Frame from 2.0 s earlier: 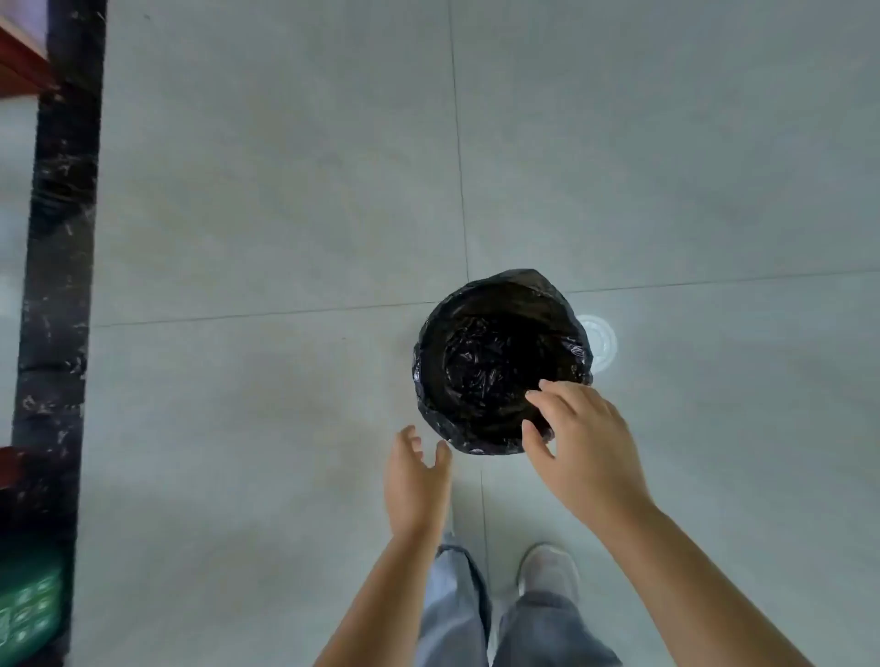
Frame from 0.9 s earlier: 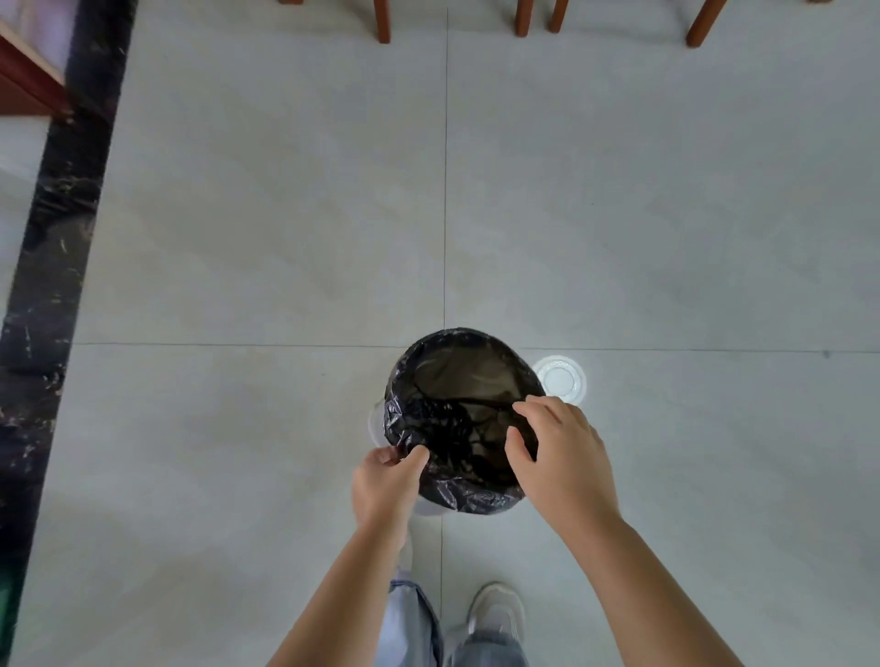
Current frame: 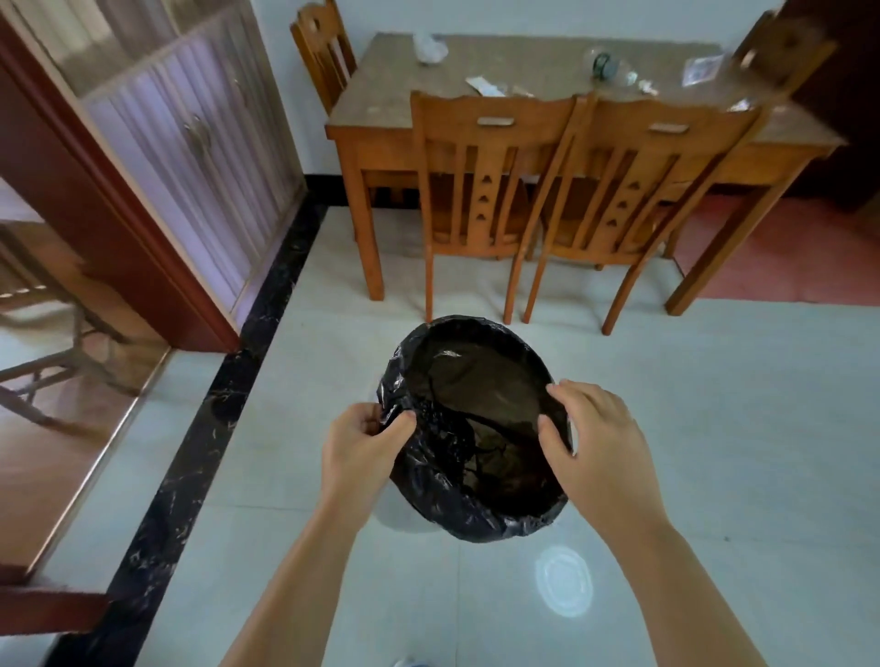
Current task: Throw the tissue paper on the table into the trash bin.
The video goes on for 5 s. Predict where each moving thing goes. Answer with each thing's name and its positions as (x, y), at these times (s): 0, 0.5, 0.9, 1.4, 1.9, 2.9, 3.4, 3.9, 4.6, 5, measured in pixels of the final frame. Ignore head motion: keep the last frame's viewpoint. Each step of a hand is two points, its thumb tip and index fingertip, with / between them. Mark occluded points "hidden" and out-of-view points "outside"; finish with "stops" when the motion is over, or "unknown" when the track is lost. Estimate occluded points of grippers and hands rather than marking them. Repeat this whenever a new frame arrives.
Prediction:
trash bin with black liner: (470, 429) (302, 352) (293, 216) (304, 79) (286, 9) outside outside outside outside outside
flat white paper piece: (484, 87) (484, 87) (484, 87) (484, 87) (484, 87) (484, 87) (483, 85) (471, 80) outside outside
left hand: (411, 413)/(399, 421) (255, 348)/(252, 366) (255, 226)/(247, 239) (267, 85)/(262, 117) (267, 9)/(263, 13) outside outside outside outside outside
right hand: (543, 416)/(549, 386) (442, 341)/(449, 311) (420, 220)/(424, 205) (394, 107)/(398, 96) (359, 36)/(364, 29) (475, 70)/(482, 70) (487, 93)/(494, 93) (476, 86)/(474, 87) outside outside

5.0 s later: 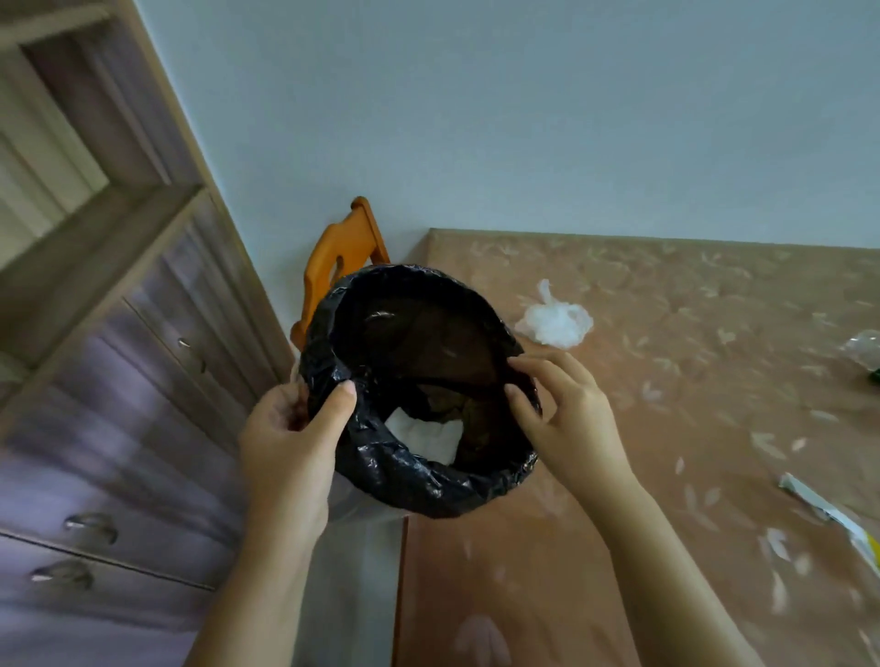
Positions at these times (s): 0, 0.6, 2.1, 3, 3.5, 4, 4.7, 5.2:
trash bin with black liner: (417, 392) (92, 295) (458, 172) (468, 181) (457, 168) (454, 173) (430, 214) (386, 317)
flat white paper piece: (424, 436) (145, 350) (453, 210) (462, 217) (457, 207) hidden hidden hidden
crumpled translucent plastic bag: (554, 322) (554, 322) (557, 325) (555, 308) (530, 204) (461, 227) (447, 273) (420, 383)
left hand: (341, 379)/(338, 393) (22, 281)/(35, 293) (447, 155)/(440, 167) (457, 167)/(454, 169) (446, 152)/(444, 154) (442, 160)/(436, 157) (422, 193)/(421, 197) (370, 285)/(379, 290)
right hand: (509, 385)/(507, 360) (311, 345)/(324, 319) (541, 319)/(568, 317) (570, 271)/(565, 261) (543, 151)/(536, 138) (510, 200)/(514, 194) (493, 317)/(508, 313) (413, 525)/(444, 527)

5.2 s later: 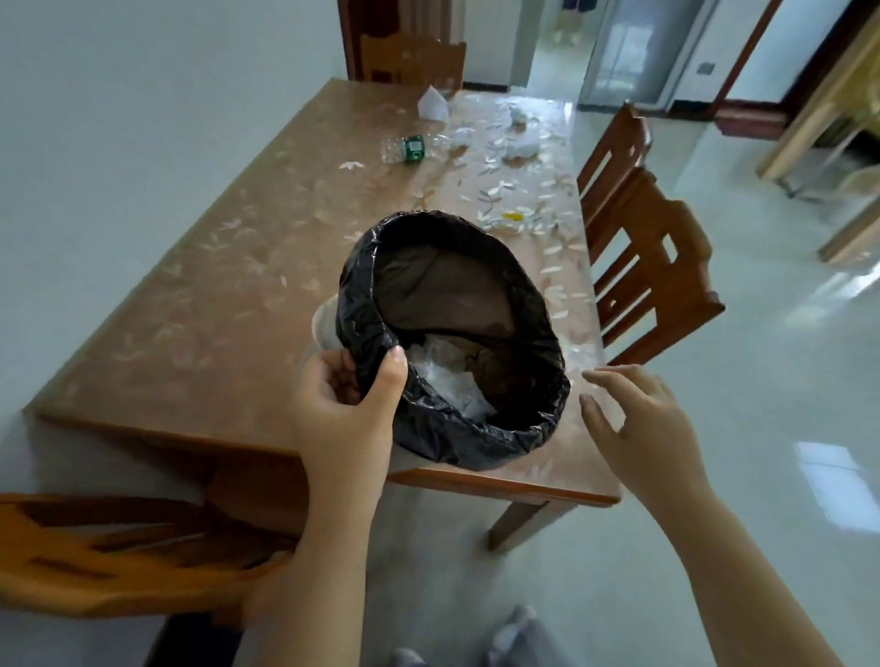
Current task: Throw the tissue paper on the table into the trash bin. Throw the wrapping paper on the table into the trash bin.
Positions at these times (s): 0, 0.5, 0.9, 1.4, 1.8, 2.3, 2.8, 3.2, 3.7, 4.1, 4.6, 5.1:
trash bin with black liner: (447, 341) outside outside (790, 88) (763, 74) (662, 112) (614, 129) (599, 143) (603, 149) (609, 138) (633, 115) (636, 120)
crumpled translucent plastic bag: (448, 377) outside outside (792, 119) (768, 100) (671, 129) (624, 139) (609, 149) (613, 153) (619, 145) (641, 123) (646, 128)
long white and yellow wrapper: (512, 217) (512, 217) (512, 217) (512, 217) (512, 217) (512, 217) (512, 217) (507, 228) (507, 226) (518, 154) (557, 159) (609, 142)
left hand: (398, 350)/(376, 361) (847, 243)/(813, 257) outside/(856, 170) (779, 86)/(754, 101) (759, 67)/(761, 76) (671, 109)/(673, 125) (623, 130)/(626, 132) (611, 143)/(620, 156) (620, 147)/(630, 163) (623, 138)/(631, 159) (643, 114)/(642, 131) (649, 117)/(647, 142)
right hand: (582, 396)/(584, 372) outside outside (812, 185)/(807, 174) (763, 142)/(751, 136) (654, 138)/(638, 136) (557, 167)/(543, 166) (528, 206)/(517, 208) (521, 206)/(519, 205) (539, 135)/(545, 126) (577, 136)/(585, 128) (588, 130)/(586, 129)

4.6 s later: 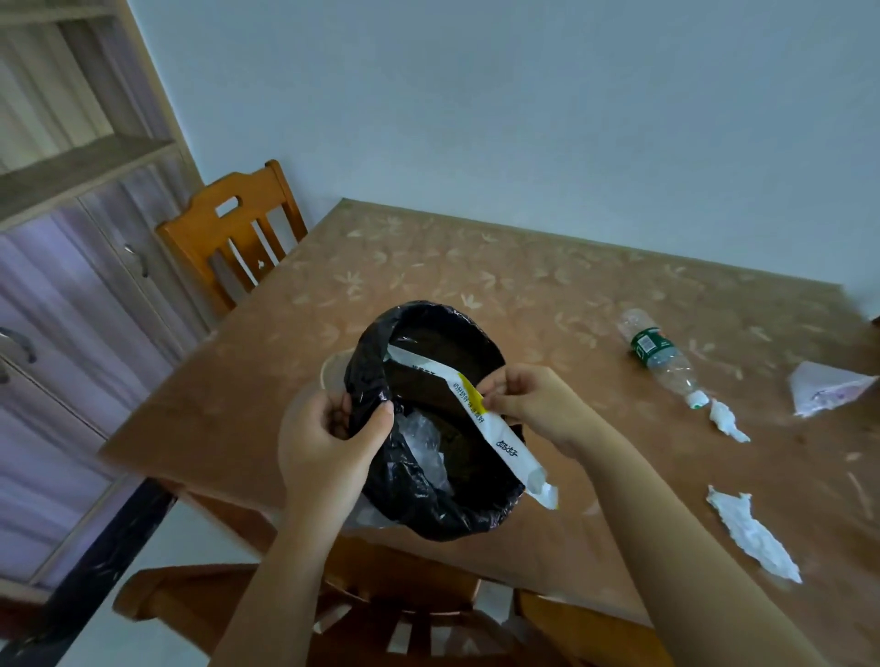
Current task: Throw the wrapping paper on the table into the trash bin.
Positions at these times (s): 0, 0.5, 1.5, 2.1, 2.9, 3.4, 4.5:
trash bin with black liner: (429, 421) (427, 434) (699, 519) (774, 480) (793, 475) (873, 495) outside
crumpled translucent plastic bag: (424, 447) (423, 466) (708, 562) (786, 519) (809, 510) outside outside
long white and yellow wrapper: (472, 402) (444, 436) (685, 508) (742, 477) (756, 476) (822, 488) outside
long crumpled white tissue: (752, 534) (752, 534) (752, 534) (752, 534) (736, 525) (833, 509) outside
left hand: (388, 403)/(368, 414) (377, 412)/(355, 431) (635, 495)/(613, 530) (730, 467)/(724, 482) (770, 478)/(751, 487) (851, 495)/(830, 517) outside
right hand: (484, 404)/(477, 398) (466, 398)/(460, 391) (879, 601)/outside (867, 564)/(853, 540) (770, 560)/(762, 551) (858, 529)/(876, 529) outside

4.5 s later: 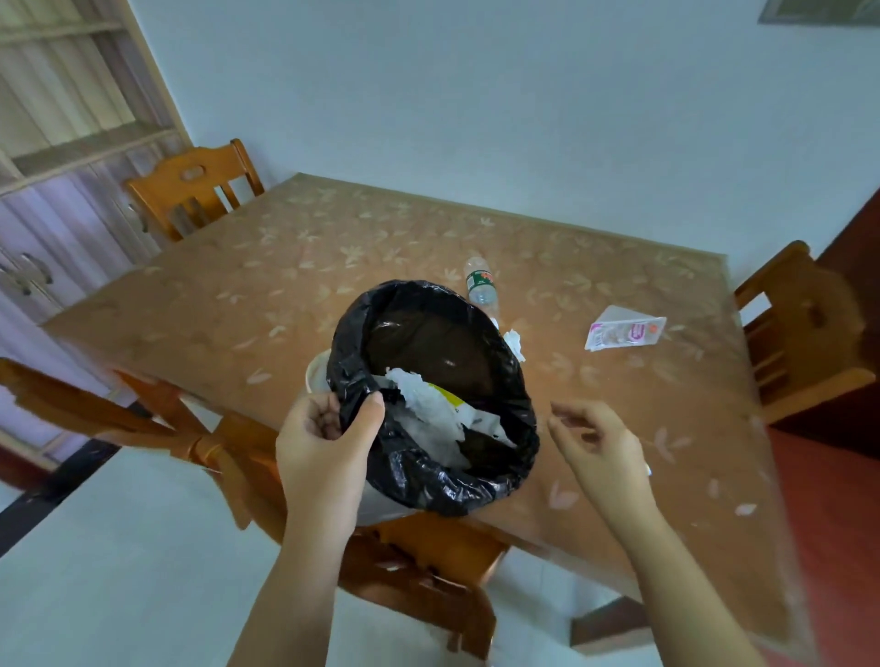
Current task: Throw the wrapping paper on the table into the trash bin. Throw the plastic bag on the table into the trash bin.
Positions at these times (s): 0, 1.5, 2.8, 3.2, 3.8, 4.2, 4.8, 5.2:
trash bin with black liner: (428, 399) (577, 383) (784, 452) outside (789, 355) (745, 335) (698, 315) (701, 329)
crumpled translucent plastic bag: (432, 440) (597, 413) (811, 496) hidden hidden hidden hidden hidden
long white and yellow wrapper: (452, 402) (603, 380) (807, 448) outside (805, 349) (756, 329) (702, 308) (705, 321)
long crumpled white tissue: (419, 397) (582, 386) (766, 451) outside (785, 362) (744, 342) (705, 317) (710, 332)
crumpled white tissue wad: hidden (624, 466) (787, 474) outside (789, 378) (743, 357) (699, 336) (703, 350)
left hand: (373, 390)/(360, 408) (534, 386)/(527, 401) (727, 444)/(731, 480) (856, 456)/(852, 483) (765, 360)/(758, 390) (741, 344)/(730, 375) (708, 319)/(701, 347) (700, 346)/(715, 354)
right hand: (548, 422)/(547, 408) (647, 462)/(644, 456) (830, 443)/(814, 425) outside (851, 354)/(836, 348) (741, 337)/(730, 332) (660, 325)/(655, 321) (661, 320)/(659, 317)

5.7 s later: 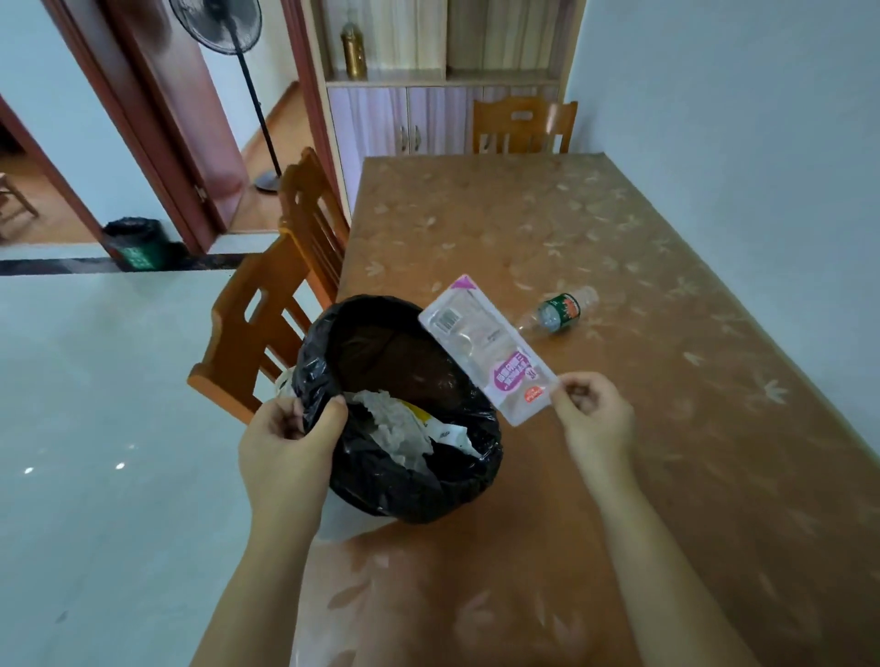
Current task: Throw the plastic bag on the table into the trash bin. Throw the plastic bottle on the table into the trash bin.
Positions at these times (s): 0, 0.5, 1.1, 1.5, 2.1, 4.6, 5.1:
trash bin with black liner: (393, 410) (289, 417) (367, 339) (404, 293) (402, 294) hidden hidden
long white and yellow wrapper: (422, 418) (309, 417) (389, 349) (424, 299) (422, 300) hidden hidden
clear plastic package with pink label: (488, 349) (276, 407) (359, 344) (391, 302) (388, 305) hidden hidden
small crumpled white tissue: (510, 362) (510, 362) (510, 362) (504, 370) (496, 387) hidden hidden
left hand: (342, 393)/(318, 416) (233, 408)/(217, 433) (333, 324)/(304, 355) (377, 281)/(356, 301) (371, 287)/(354, 302) unknown
right hand: (550, 386)/(554, 384) (381, 416)/(368, 404) (516, 373)/(516, 365) (513, 357)/(514, 350) (510, 378)/(508, 378) unknown

